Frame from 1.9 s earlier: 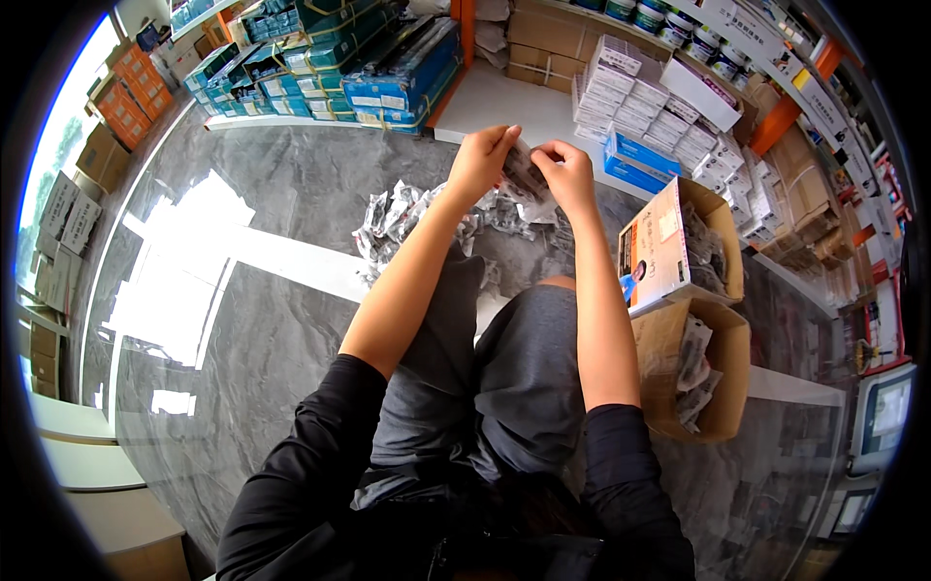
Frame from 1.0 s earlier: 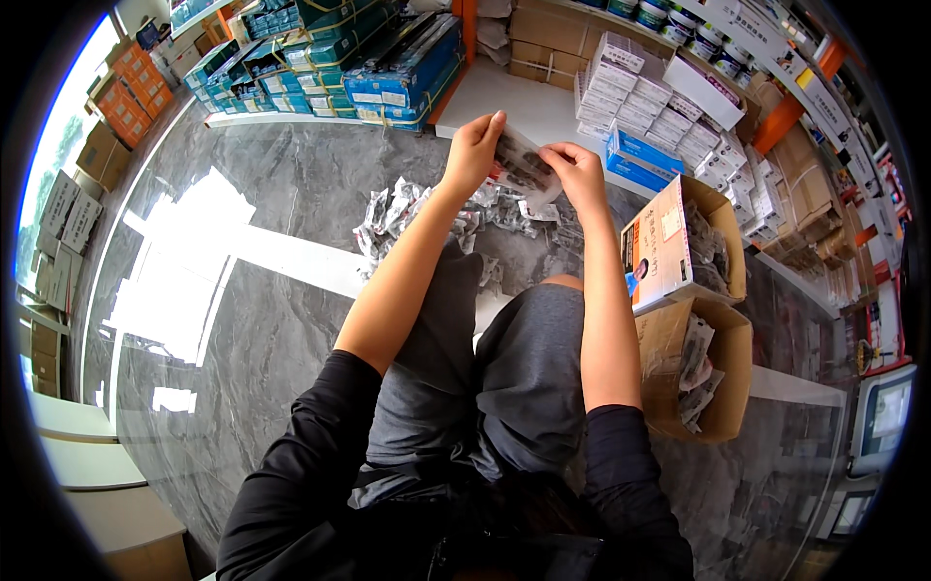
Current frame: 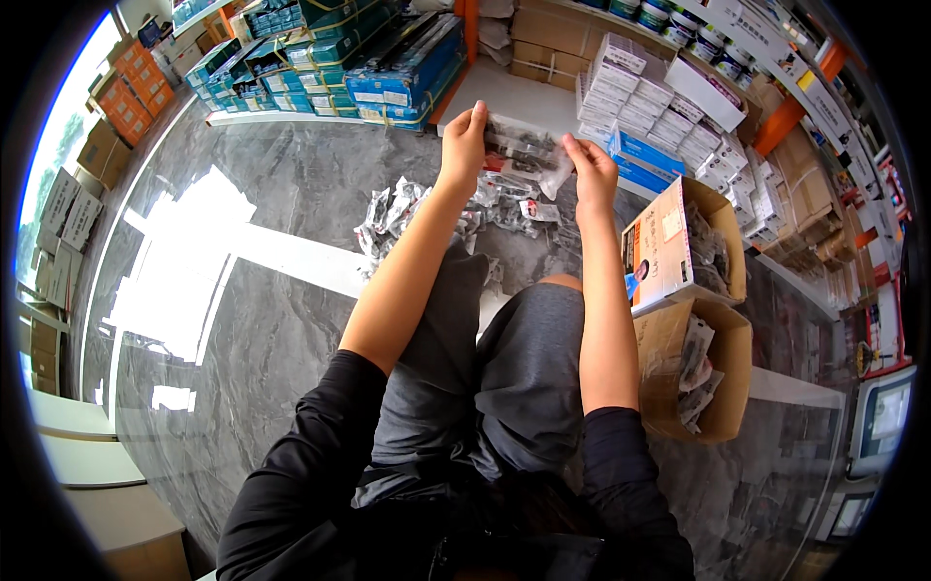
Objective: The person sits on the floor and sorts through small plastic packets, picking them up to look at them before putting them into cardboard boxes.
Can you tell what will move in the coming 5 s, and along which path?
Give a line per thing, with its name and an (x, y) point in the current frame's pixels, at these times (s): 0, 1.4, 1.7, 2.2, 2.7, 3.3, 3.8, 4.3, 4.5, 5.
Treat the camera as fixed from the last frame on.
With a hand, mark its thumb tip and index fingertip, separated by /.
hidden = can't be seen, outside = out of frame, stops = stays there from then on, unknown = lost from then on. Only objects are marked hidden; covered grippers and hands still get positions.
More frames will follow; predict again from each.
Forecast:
clear plastic packet with dark hardware and a red and white label: (525, 154) (525, 140) (525, 140) (524, 137) (518, 136) (532, 125) stops
left hand: (480, 103)/(491, 128) (474, 98)/(494, 111) (469, 101)/(495, 115) (473, 100)/(493, 109) (463, 98)/(488, 108) (517, 136)/(522, 137) (514, 142)/(517, 139) stops
right hand: (568, 138)/(564, 143) (566, 141)/(571, 148) (568, 138)/(562, 135) (544, 151)/(544, 152) (544, 157)/(541, 157) (559, 153)/(550, 144) (565, 153)/(561, 158) (565, 154)/(564, 162) (553, 150)/(557, 158) (561, 154)/(561, 162)

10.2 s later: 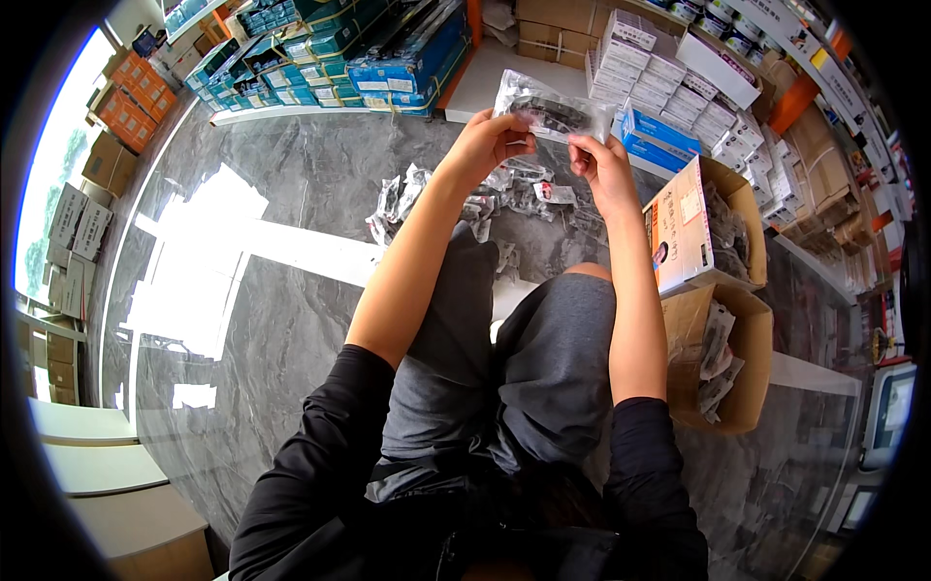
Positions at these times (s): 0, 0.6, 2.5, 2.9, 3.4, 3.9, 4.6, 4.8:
clear plastic packet with dark hardware and a red and white label: (553, 110) (553, 111) (556, 115) (556, 115) (566, 119) stops
left hand: (519, 119)/(528, 120) (521, 121)/(531, 119) (524, 120)/(536, 125) (525, 121)/(537, 128) (533, 129)/(542, 135) stops

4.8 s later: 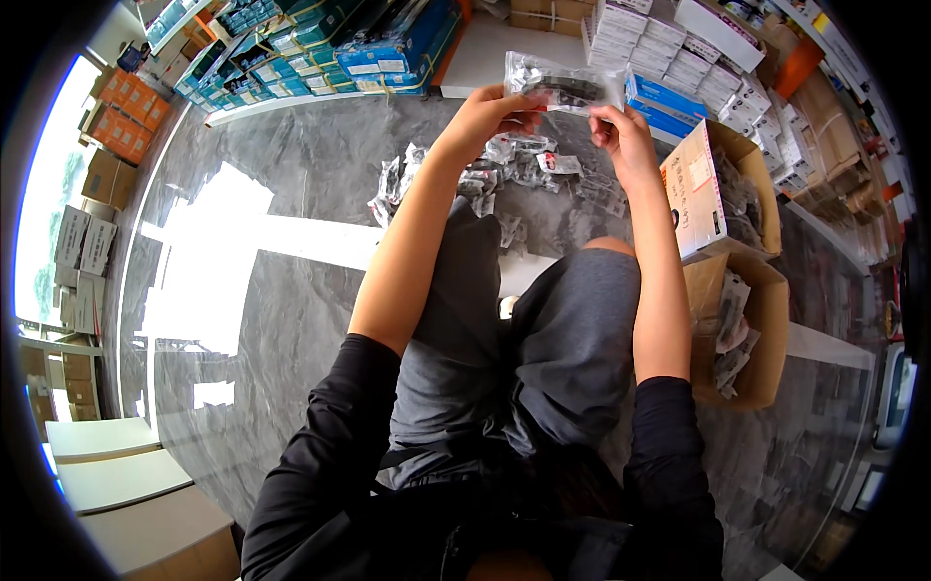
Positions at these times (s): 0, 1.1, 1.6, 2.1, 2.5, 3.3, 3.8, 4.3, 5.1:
left hand: (532, 98)/(541, 104) (533, 100)/(542, 105) (534, 100)/(543, 105) (531, 101)/(541, 105) (531, 102)/(540, 106) (521, 88)/(536, 95) stops
right hand: (598, 108)/(599, 114) (598, 108)/(598, 113) (599, 109)/(599, 114) (598, 109)/(598, 115) (598, 109)/(598, 114) (594, 107)/(594, 112) (598, 108)/(612, 123) (597, 110)/(618, 126) (612, 91)/(609, 118)

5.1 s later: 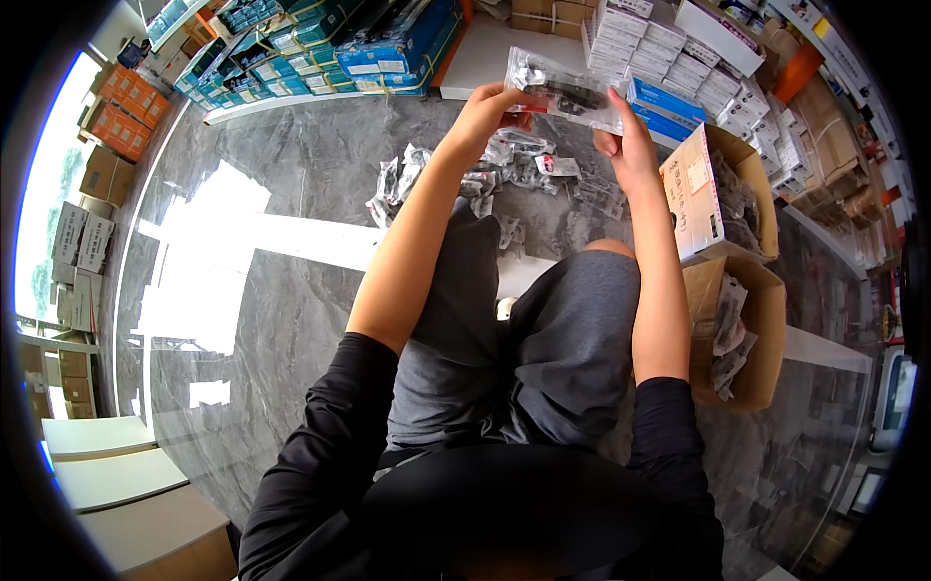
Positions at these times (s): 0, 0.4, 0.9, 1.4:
clear plastic packet with dark hardware and a red and white label: (563, 92) (595, 86) (735, 295) hidden
left hand: (522, 94)/(540, 100) (528, 92)/(542, 96) (609, 139)/(612, 149) (581, 181)/(574, 187)
right hand: (614, 95)/(611, 122) (639, 109)/(628, 127) (738, 277)/(734, 266) (659, 207)/(662, 198)

